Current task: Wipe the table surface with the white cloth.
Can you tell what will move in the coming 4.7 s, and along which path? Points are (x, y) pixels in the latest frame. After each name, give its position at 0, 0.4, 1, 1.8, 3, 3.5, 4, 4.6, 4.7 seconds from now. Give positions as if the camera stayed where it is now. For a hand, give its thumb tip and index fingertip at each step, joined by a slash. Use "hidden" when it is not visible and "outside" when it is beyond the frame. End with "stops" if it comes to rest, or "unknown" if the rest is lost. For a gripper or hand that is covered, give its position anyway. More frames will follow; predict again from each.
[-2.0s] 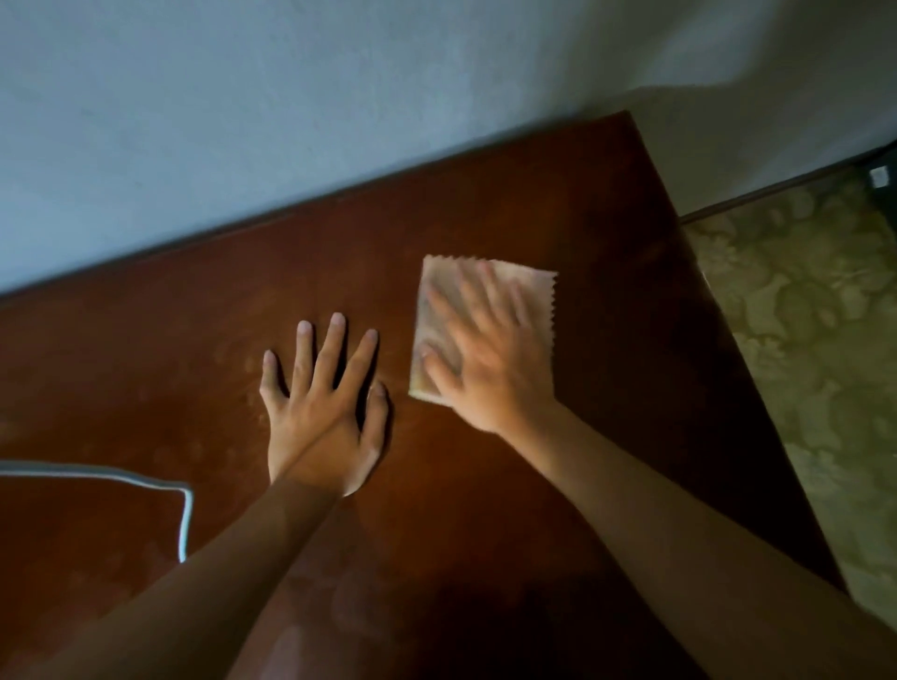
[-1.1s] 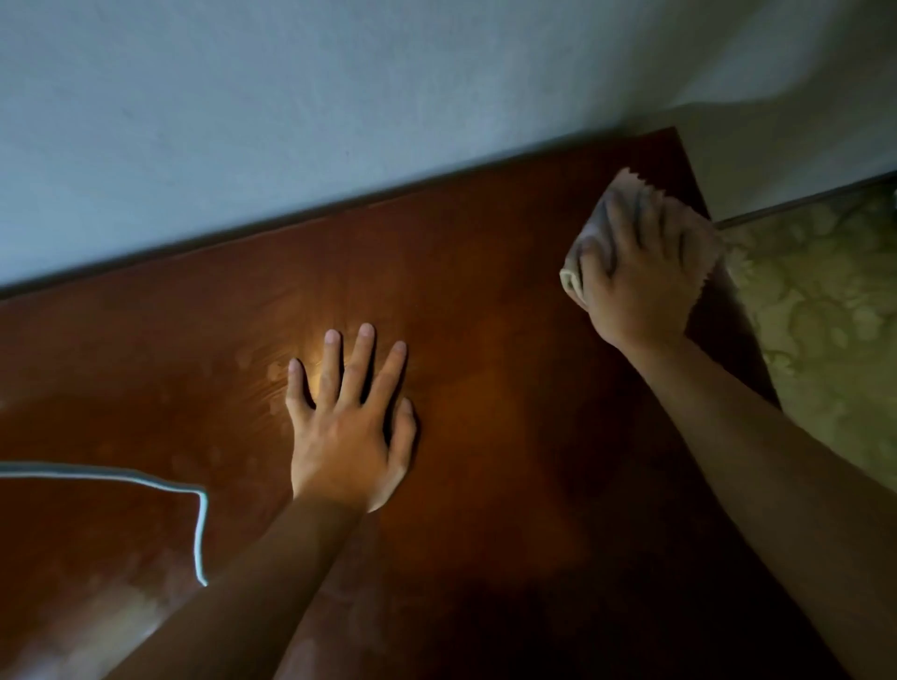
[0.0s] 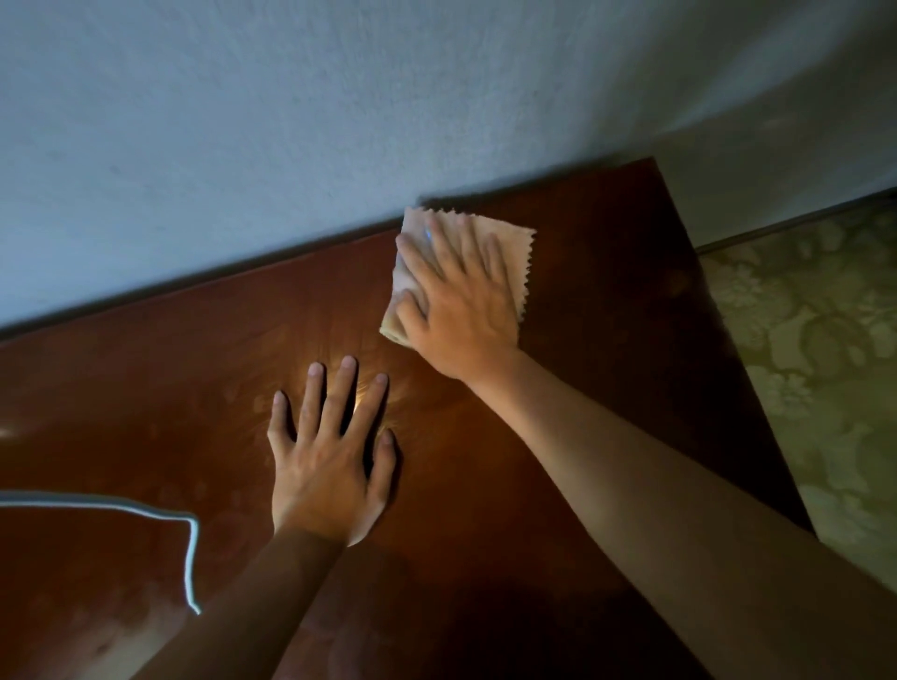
white cloth with zigzag edges: (458, 282) (627, 217) (374, 280) (340, 426) outside outside outside (654, 523) (735, 451)
left hand: (383, 429)/(374, 376) (385, 428)/(375, 375) (385, 429)/(373, 380) (298, 643)/(275, 584) outside outside outside/(492, 675) (542, 675)/(498, 605) (542, 671)/(497, 603)
right hand: (406, 295)/(407, 242) (588, 199)/(604, 162) (330, 311)/(308, 263) (285, 468)/(266, 409) outside/(224, 658) outside outside/(647, 619) (601, 537)/(592, 470) (685, 447)/(682, 387)

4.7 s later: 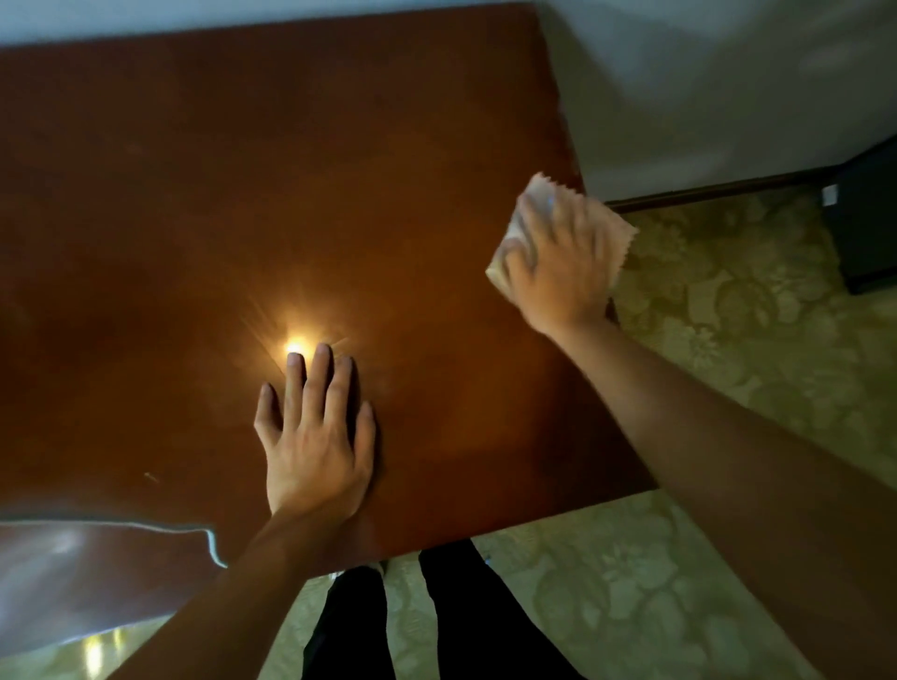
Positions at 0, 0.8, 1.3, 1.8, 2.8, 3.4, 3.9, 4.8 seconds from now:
white cloth with zigzag edges: (561, 250) (340, 235) (192, 424) (51, 547) (5, 267) (99, 153) outside outside
left hand: (364, 404)/(339, 359) (350, 414)/(330, 367) (23, 556)/(4, 475) outside outside outside outside outside
right hand: (514, 235)/(527, 198) (286, 259)/(276, 206) (138, 471)/(115, 426) (3, 608)/outside outside (39, 178)/(62, 130) outside outside

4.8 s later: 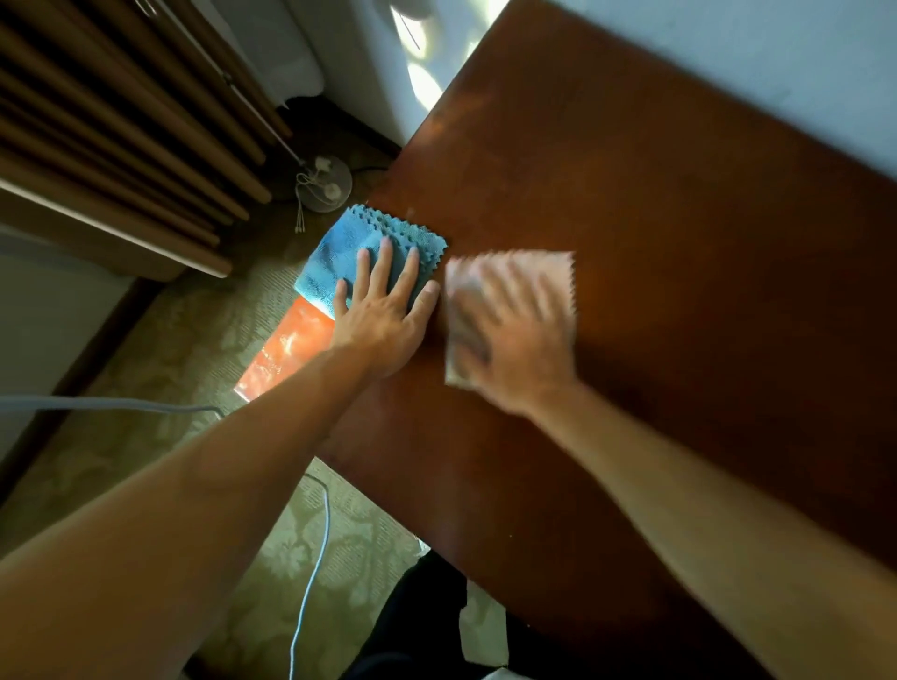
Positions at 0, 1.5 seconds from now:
white cloth with zigzag edges: (510, 320) (311, 378)
left hand: (426, 293)/(417, 255) (254, 357)/(268, 319)
right hand: (463, 342)/(461, 290) (291, 405)/(281, 373)

